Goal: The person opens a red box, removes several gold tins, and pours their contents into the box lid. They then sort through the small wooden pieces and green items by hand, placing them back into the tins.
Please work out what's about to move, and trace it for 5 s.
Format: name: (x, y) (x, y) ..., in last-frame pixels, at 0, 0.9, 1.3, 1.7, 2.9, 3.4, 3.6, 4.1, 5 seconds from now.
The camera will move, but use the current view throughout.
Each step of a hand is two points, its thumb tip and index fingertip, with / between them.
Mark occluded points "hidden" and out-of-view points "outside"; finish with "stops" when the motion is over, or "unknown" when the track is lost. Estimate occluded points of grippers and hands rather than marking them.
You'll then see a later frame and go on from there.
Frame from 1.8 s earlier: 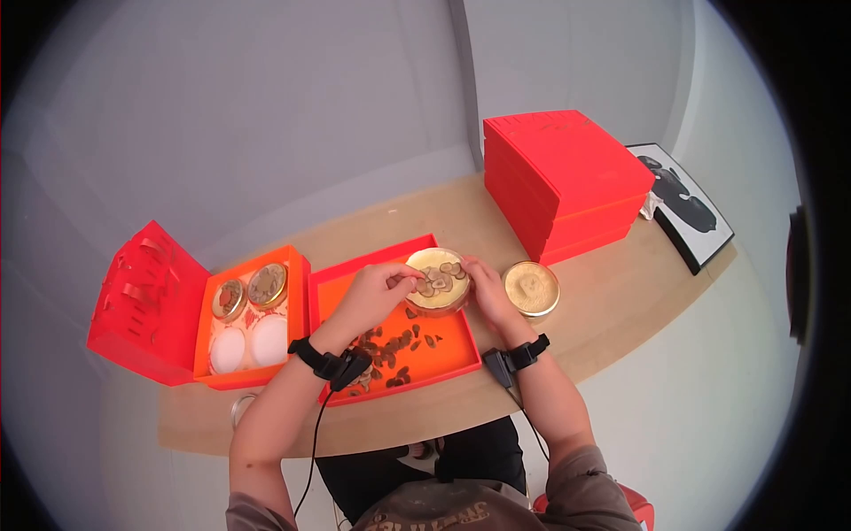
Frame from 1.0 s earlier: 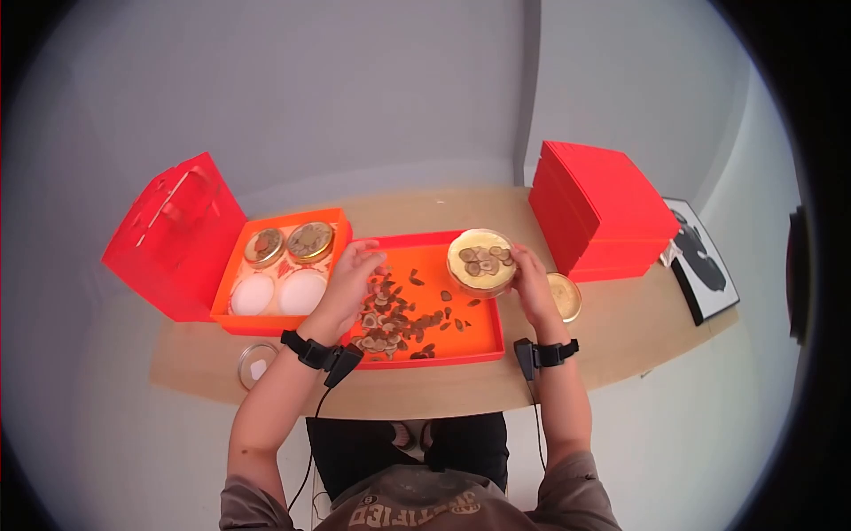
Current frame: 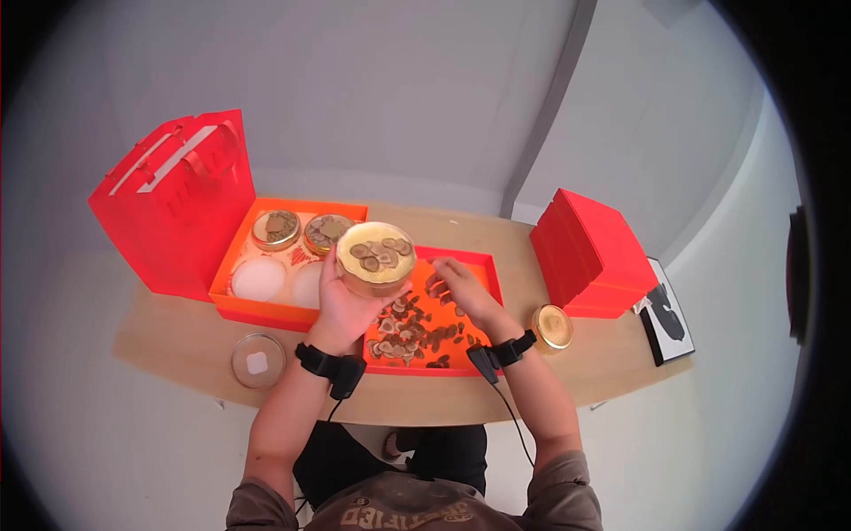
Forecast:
right hand: (436, 262)/(427, 269) (399, 312)/(403, 298) (406, 295)/(412, 297) (433, 245)/(431, 255) (425, 316)/(422, 307) (421, 315)/(420, 311) (431, 308)/(426, 303) (421, 322)/(421, 318) (444, 322)/(443, 322)

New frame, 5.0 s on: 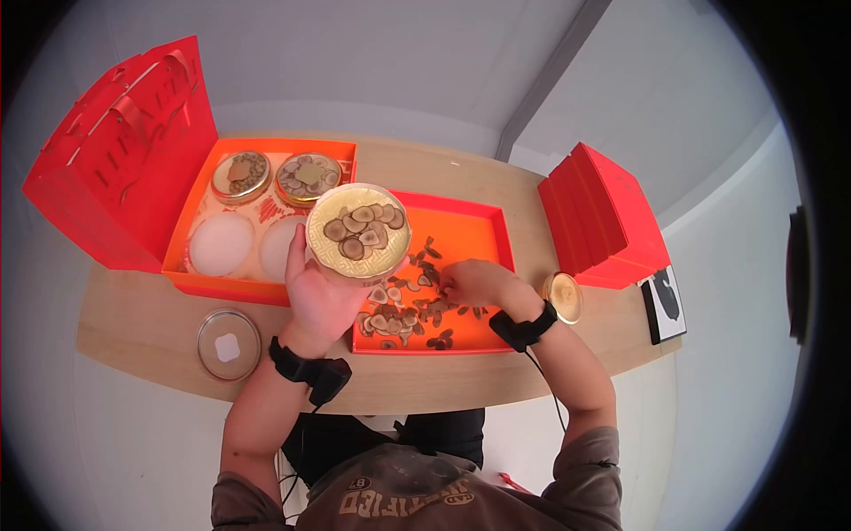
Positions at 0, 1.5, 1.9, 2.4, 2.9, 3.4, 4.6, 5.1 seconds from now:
open round gold tin: (358, 232) hidden hidden hidden hidden (358, 234) (374, 242) (375, 242)
thin round brown slice: hidden hidden hidden hidden hidden (428, 288) (381, 228) (379, 226)
right hand: (450, 292)/(448, 290) (433, 282)/(428, 274) (425, 286)/(421, 276) (425, 287)/(420, 279) (429, 292)/(428, 277) (430, 288)/(430, 281) (385, 233)/(388, 218) (384, 229)/(384, 213)

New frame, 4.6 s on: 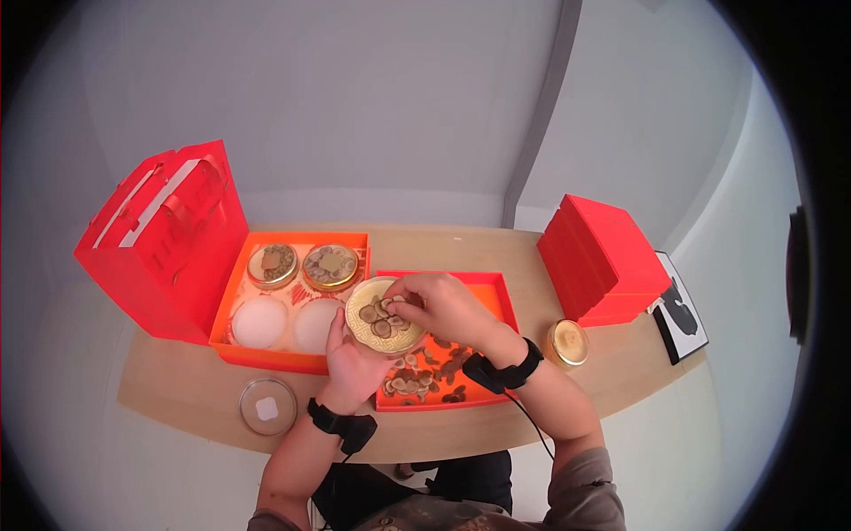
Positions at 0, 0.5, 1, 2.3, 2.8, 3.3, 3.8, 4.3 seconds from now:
open round gold tin: (386, 316) (386, 316) (368, 308) (352, 303) (353, 303) (353, 303) hidden hidden
left hand: (341, 307)/(385, 285) (341, 307)/(383, 285) (320, 303)/(364, 279) (306, 302)/(344, 273) unknown
right hand: (391, 308)/(393, 297) (390, 305)/(390, 293) (442, 333)/(438, 327) (415, 340)/(404, 335) (424, 339)/(415, 334) (422, 341)/(412, 336) (400, 364)/(397, 350) (398, 349)/(406, 345)

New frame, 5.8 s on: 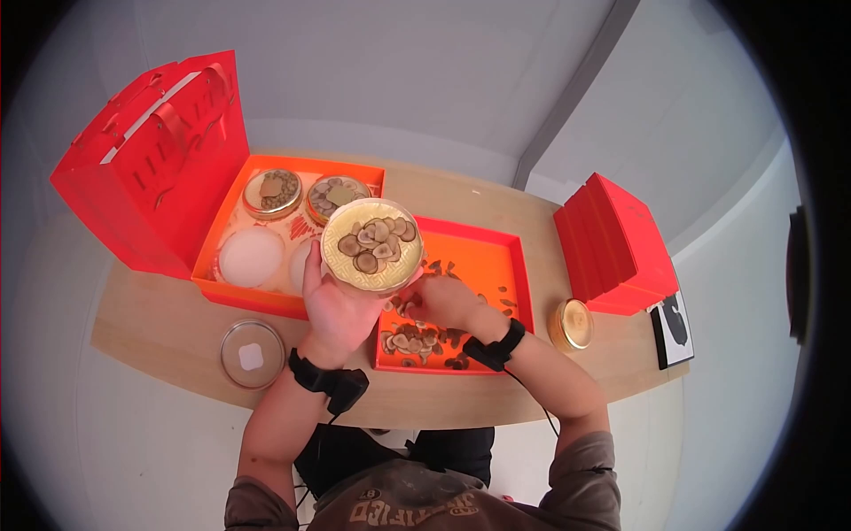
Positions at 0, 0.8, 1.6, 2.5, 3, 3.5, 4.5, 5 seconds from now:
open round gold tin: (372, 247) (373, 247) (392, 258) (392, 257) (386, 253) (379, 249) (375, 246) (382, 251)
thin round brown slice: hidden hidden (465, 224) (391, 245) (383, 241) (375, 237) (371, 235) (379, 240)
left hand: (313, 238)/(366, 211) (314, 239)/(368, 214) (336, 244)/(392, 224) (346, 247)/(399, 230) unknown
right hand: (408, 313)/(409, 305) (395, 297)/(396, 289) (474, 219)/(464, 215) (466, 223)/(461, 209) (446, 305)/(444, 303) (443, 306)/(440, 300) (429, 258)/(430, 252) (441, 243)/(443, 243)

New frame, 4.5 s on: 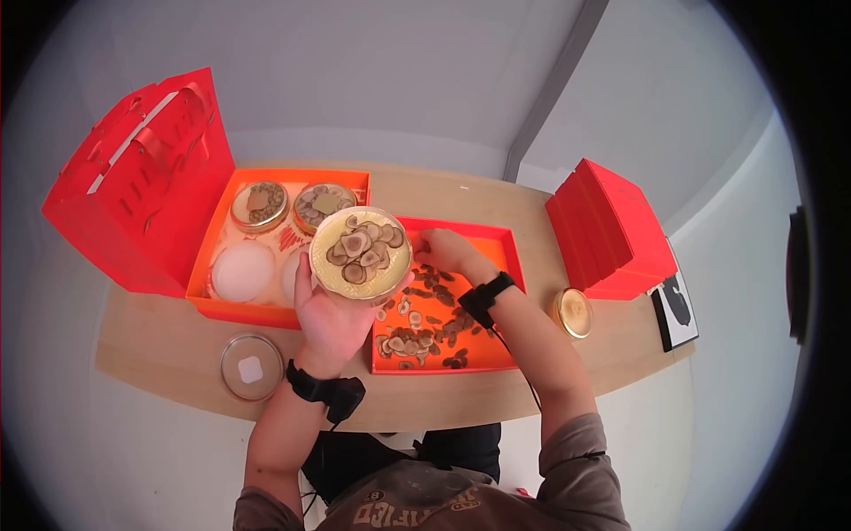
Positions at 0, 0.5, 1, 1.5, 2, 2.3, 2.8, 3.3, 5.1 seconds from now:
open round gold tin: (360, 254) (368, 258) (375, 262) (379, 263) (414, 274) (456, 289) (495, 294) stops
thin round brown slice: (355, 243) (363, 247) (371, 251) hidden hidden hidden hidden hidden hidden
thin round brown slice: hidden (429, 250) (400, 233) hidden hidden hidden hidden hidden hidden
right hand: (420, 258)/(421, 252) (431, 243)/(433, 242) (409, 235)/(398, 226) (422, 246)/(415, 226) (460, 263)/(441, 264) (499, 280)/(479, 276) (531, 293)/(517, 285) stops

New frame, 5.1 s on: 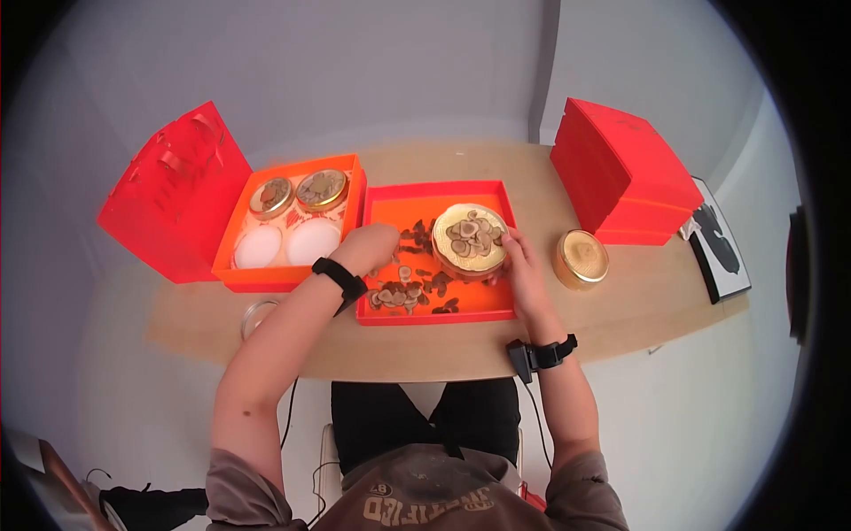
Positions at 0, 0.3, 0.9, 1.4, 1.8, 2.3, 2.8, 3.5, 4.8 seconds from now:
left hand: (384, 257)/(385, 253) (384, 256)/(391, 249) (391, 261)/(390, 252) (388, 262)/(383, 257) (392, 260)/(386, 257) (450, 227)/(438, 226) (422, 213)/(415, 213) (375, 263)/(373, 265) (382, 234)/(381, 235)

